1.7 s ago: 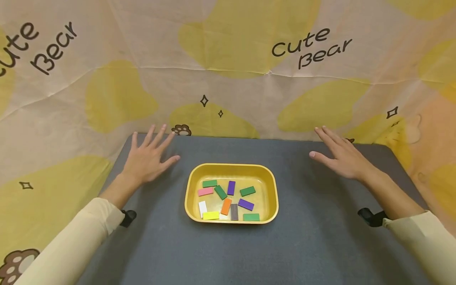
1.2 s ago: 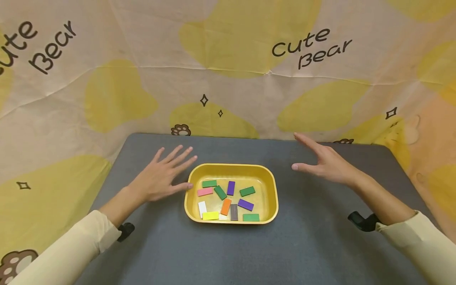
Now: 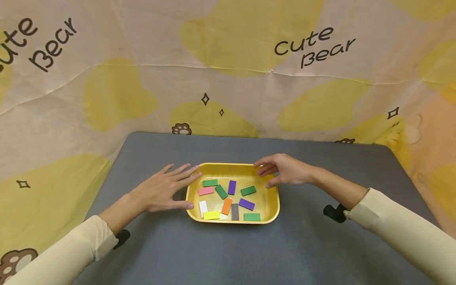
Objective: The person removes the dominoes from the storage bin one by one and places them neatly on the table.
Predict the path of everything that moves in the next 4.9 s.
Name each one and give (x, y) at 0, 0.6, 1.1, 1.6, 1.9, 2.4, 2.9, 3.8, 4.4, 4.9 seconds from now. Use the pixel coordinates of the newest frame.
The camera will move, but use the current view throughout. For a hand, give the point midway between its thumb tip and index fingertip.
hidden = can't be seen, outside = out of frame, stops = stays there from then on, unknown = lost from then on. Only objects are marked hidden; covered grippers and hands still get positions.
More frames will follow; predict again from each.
dark green domino: (248, 191) (248, 191) (248, 191) (247, 191) (247, 191) (246, 191) (246, 191) (241, 189) (252, 187) (276, 173)
right hand: (257, 178) (250, 184) (246, 188) (243, 191) (242, 191) (242, 190) (241, 190) (238, 187) (249, 185) (274, 173)

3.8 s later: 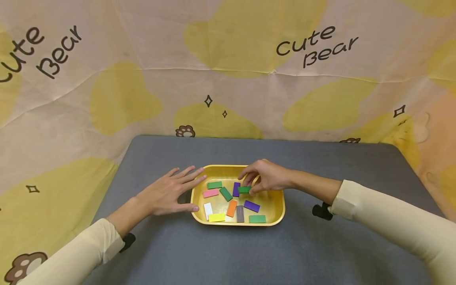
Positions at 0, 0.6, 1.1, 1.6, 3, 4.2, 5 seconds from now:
dark green domino: (244, 190) (255, 188) (280, 174) (294, 167) (296, 161) hidden (297, 158)
right hand: (242, 188) (252, 186) (278, 174) (292, 165) (295, 158) (265, 171) (252, 189)

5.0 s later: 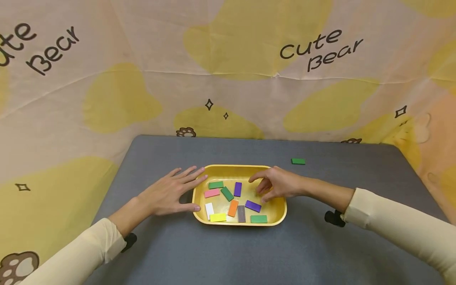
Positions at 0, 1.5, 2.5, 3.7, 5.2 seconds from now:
purple domino: (253, 206) (252, 207) (253, 208) (254, 197) (290, 170)
right hand: (253, 194) (244, 204) (245, 204) (249, 199) (285, 172)

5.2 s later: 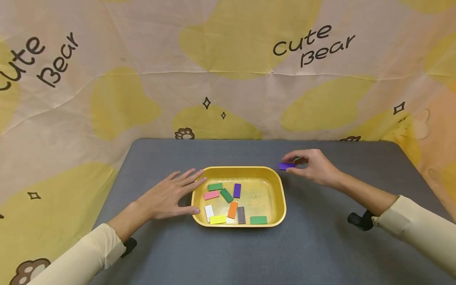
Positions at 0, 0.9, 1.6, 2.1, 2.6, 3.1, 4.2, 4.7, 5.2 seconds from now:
purple domino: (286, 166) (307, 161) (314, 161) stops
right hand: (282, 168) (303, 162) (311, 162) (310, 161) (310, 161) (311, 161) (262, 187) (256, 203) (251, 212)

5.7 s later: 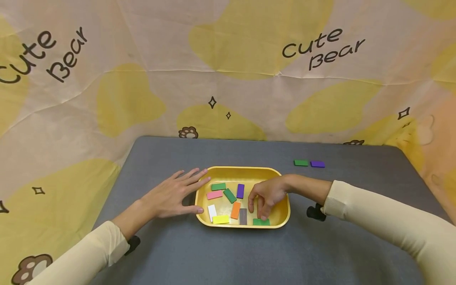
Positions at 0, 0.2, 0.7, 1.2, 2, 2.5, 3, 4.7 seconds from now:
light green domino: (261, 222) (261, 222) (263, 222) (263, 221) (267, 221) (272, 209) (282, 190) (304, 172)
right hand: (255, 218) (256, 219) (257, 219) (258, 220) (262, 216) (266, 203) (275, 182) (301, 167)

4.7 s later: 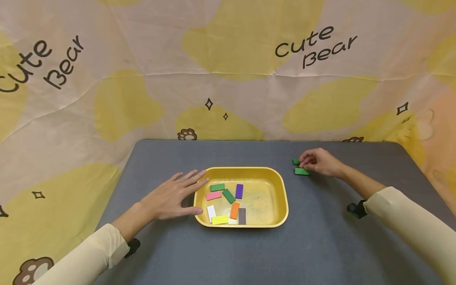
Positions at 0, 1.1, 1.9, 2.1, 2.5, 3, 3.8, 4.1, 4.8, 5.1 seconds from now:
right hand: (299, 166) (303, 170) (303, 171) (303, 172) (304, 171) (303, 154) (255, 178) (251, 188) (238, 203) (236, 208)

